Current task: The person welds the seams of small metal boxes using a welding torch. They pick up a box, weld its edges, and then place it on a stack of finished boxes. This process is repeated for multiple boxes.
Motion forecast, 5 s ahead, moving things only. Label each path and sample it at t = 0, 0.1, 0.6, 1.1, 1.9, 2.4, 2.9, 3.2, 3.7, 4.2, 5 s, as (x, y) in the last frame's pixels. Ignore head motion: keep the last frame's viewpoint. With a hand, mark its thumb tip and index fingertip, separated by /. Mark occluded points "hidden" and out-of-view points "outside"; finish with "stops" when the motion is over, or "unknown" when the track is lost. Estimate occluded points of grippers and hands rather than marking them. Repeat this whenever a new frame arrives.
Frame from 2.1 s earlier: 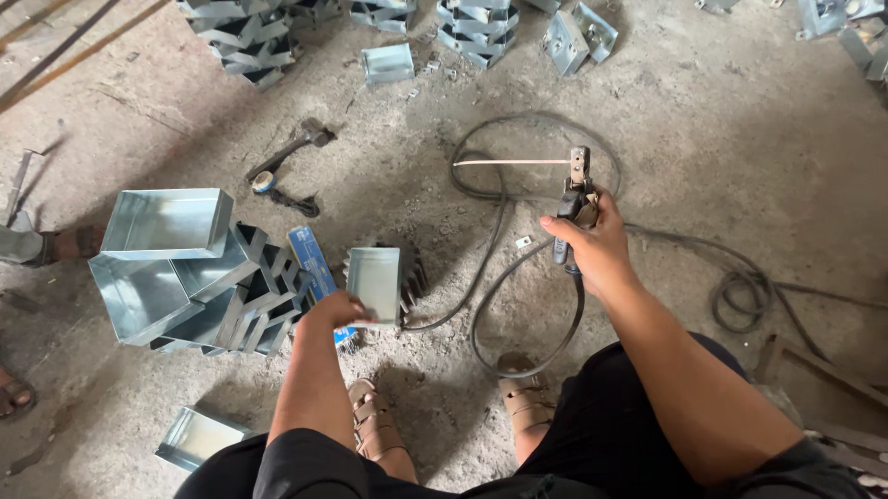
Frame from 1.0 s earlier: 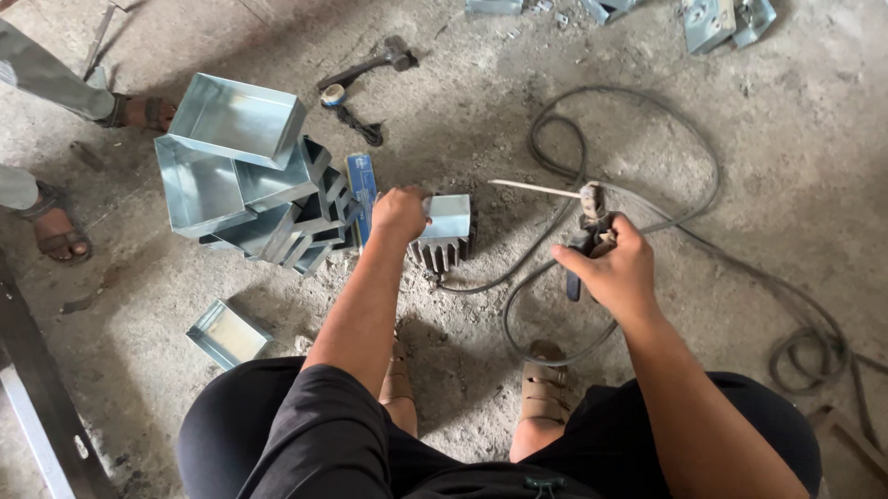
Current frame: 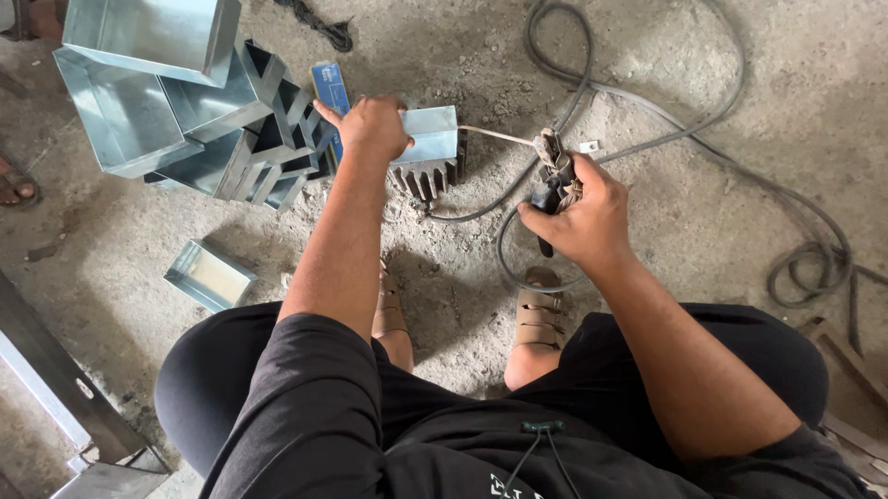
welding electrode holder with rod: (554, 172) (553, 170) (553, 168) (551, 170) (562, 163) (561, 166) (581, 156) (581, 156) (584, 153) (569, 158) (566, 159)
left hand: (410, 143)/(405, 113) (410, 143)/(405, 112) (409, 140)/(403, 109) (400, 136)/(397, 125) (408, 142)/(403, 108) (399, 137)/(393, 121) (403, 141)/(394, 117) (406, 130)/(399, 104) (395, 151)/(407, 140) (400, 135)/(414, 112) (397, 133)/(407, 123)
right hand: (525, 202)/(549, 173) (525, 201)/(549, 174) (525, 200)/(550, 166) (526, 203)/(547, 168) (529, 197)/(557, 161) (529, 198)/(555, 166) (540, 187)/(576, 166) (540, 188)/(577, 162) (543, 183)/(580, 157) (531, 190)/(565, 159) (532, 190)/(562, 156)

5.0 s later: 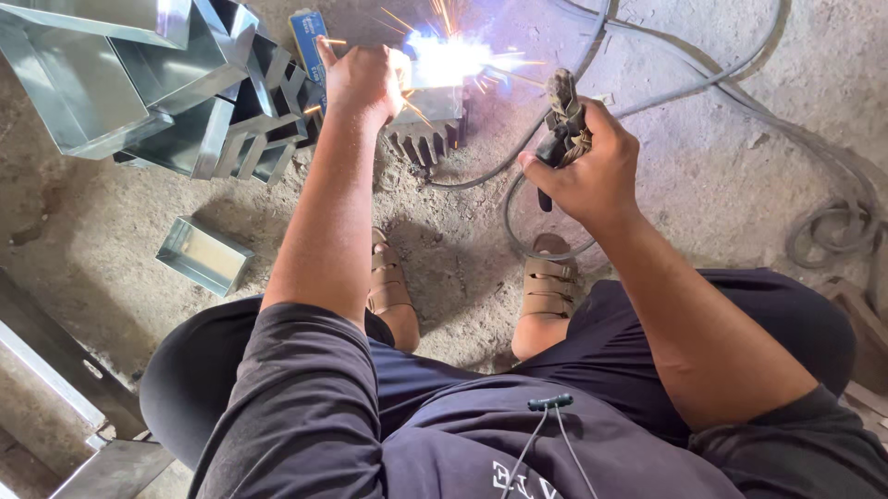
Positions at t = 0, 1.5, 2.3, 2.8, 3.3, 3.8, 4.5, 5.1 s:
welding electrode holder with rod: (563, 118) (575, 113) (560, 119) (560, 118) (564, 118) (567, 118) (581, 109) (566, 112)
small galvanized metal box: (430, 91) (372, 76) (418, 91) (420, 94) (424, 95) (430, 91) (389, 58) (418, 88)
left hand: (382, 94)/(393, 82) (355, 88)/(342, 87) (387, 98)/(394, 79) (390, 98)/(393, 73) (380, 80)/(382, 71) (380, 62)/(382, 55) (404, 128)/(396, 97) (381, 84)/(398, 61)
right hand: (527, 153)/(559, 114) (533, 145)/(574, 104) (527, 156)/(558, 109) (526, 157)/(556, 113) (529, 156)/(557, 109) (536, 154)/(558, 109) (537, 142)/(577, 97) (526, 148)/(564, 99)

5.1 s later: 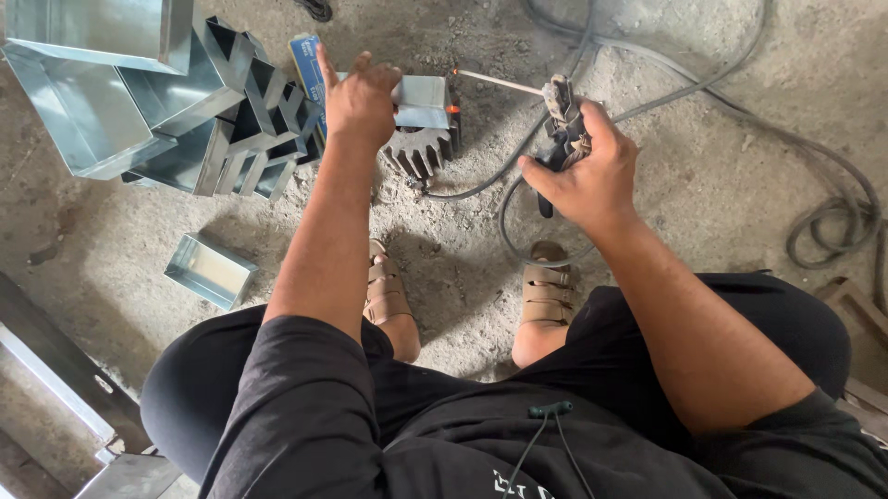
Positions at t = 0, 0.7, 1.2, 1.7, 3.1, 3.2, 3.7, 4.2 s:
welding electrode holder with rod: (563, 122) (555, 123) (556, 125) (558, 122) (604, 101) (599, 107) (593, 103) (580, 120)
small galvanized metal box: (418, 103) (428, 100) (432, 101) hidden outside outside hidden hidden
small galvanized metal box: (97, 26) (97, 26) (97, 26) (97, 26) (97, 26) (97, 38) (370, 83) (414, 133)
left hand: (383, 100)/(398, 77) (393, 105)/(409, 92) (388, 98)/(393, 97) (383, 92)/(392, 84) (204, 51)/(156, 24) (176, 79)/(164, 71) (417, 114)/(408, 104) (410, 135)/(397, 89)
right hand: (524, 157)/(560, 109) (518, 157)/(547, 115) (521, 160)/(551, 107) (527, 157)/(554, 106) (554, 128)/(597, 114) (550, 133)/(592, 120) (543, 130)/(585, 112) (534, 147)/(575, 120)

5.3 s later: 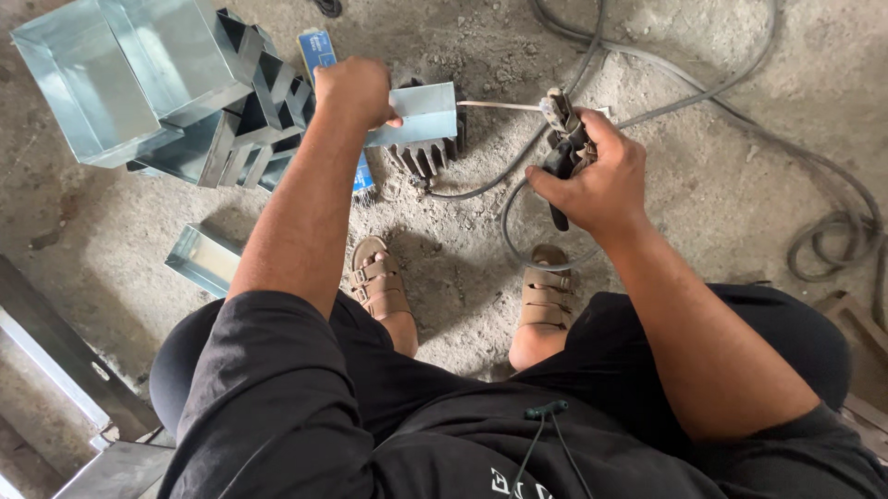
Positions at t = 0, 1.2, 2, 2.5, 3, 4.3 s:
welding electrode holder with rod: (565, 134) (562, 139) (572, 128) (580, 122) (577, 120) (567, 130)
small galvanized metal box: (413, 115) (419, 120) (416, 116) (407, 118) (425, 101) (436, 115)
left hand: (397, 128)/(378, 98) (397, 128)/(373, 102) (395, 129)/(370, 79) (407, 148)/(418, 135) (391, 107)/(403, 85) (390, 112)/(410, 94)
right hand: (532, 166)/(560, 125) (537, 171)/(553, 124) (536, 154)/(567, 117) (545, 149)/(576, 109) (540, 148)/(572, 111) (538, 158)/(560, 117)

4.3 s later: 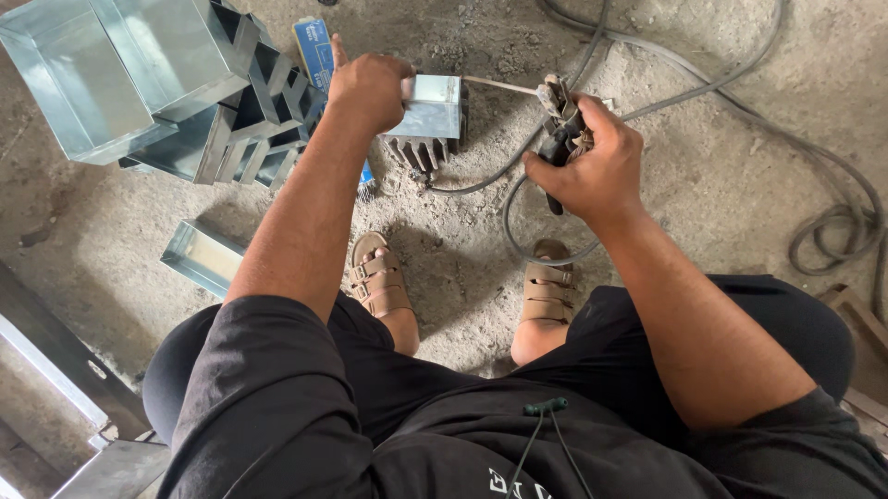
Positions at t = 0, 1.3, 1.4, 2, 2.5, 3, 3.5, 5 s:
welding electrode holder with rod: (561, 122) (563, 113) (558, 116) (553, 118) (560, 120) (574, 102) (580, 101) (551, 129)
small galvanized metal box: (427, 107) (424, 108) (424, 107) (424, 106) (426, 110) (404, 101) (394, 105) (410, 99)
left hand: (380, 105)/(400, 86) (387, 109)/(408, 78) (389, 106)/(410, 75) (386, 104)/(410, 82) (384, 113)/(386, 84) (387, 117)/(396, 106) (368, 126)/(355, 155) (391, 112)/(387, 74)
right hand: (531, 151)/(554, 109) (530, 142)/(559, 113) (528, 145)/(555, 114) (525, 148)/(549, 105) (529, 144)/(554, 104) (535, 133)/(573, 92) (539, 131)/(576, 92) (522, 158)/(545, 119)

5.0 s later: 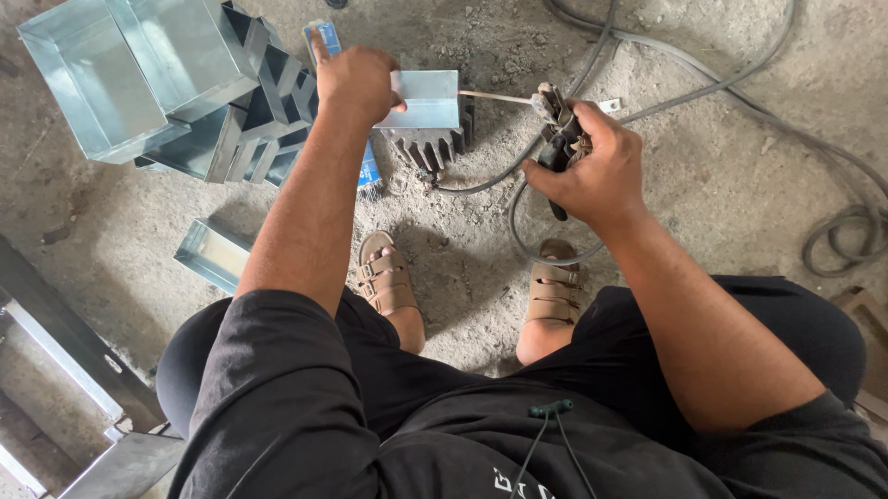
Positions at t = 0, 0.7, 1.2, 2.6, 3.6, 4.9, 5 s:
welding electrode holder with rod: (559, 129) (556, 130) (558, 133) (579, 110) (557, 127) (561, 120) (567, 114)
left hand: (400, 112)/(396, 75) (400, 112)/(394, 82) (391, 98)/(381, 83) (394, 114)/(399, 83) (389, 101)/(399, 83) (394, 108)/(403, 24) (400, 112)/(404, 15)
right hand: (530, 158)/(553, 119) (529, 160)/(552, 121) (532, 166)/(550, 109) (542, 141)/(575, 101) (524, 154)/(552, 107) (528, 147)/(556, 111) (530, 140)/(562, 107)

